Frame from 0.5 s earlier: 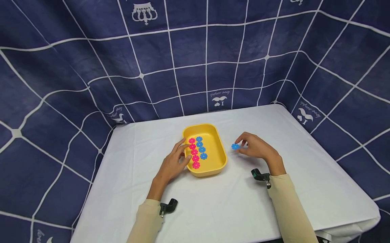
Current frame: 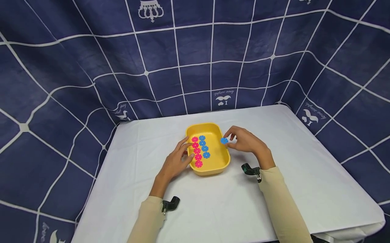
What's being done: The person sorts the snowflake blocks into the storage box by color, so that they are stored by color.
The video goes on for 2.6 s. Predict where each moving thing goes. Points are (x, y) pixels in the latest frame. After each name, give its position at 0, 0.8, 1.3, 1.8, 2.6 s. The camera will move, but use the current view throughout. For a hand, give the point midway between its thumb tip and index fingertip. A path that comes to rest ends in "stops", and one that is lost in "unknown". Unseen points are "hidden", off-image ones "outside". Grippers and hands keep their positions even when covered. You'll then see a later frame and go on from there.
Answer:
blue snowflake block: (224, 141) (203, 147) (203, 152) (204, 159) (205, 163)
right hand: (224, 143) (201, 149) (201, 155) (204, 161) (205, 164)

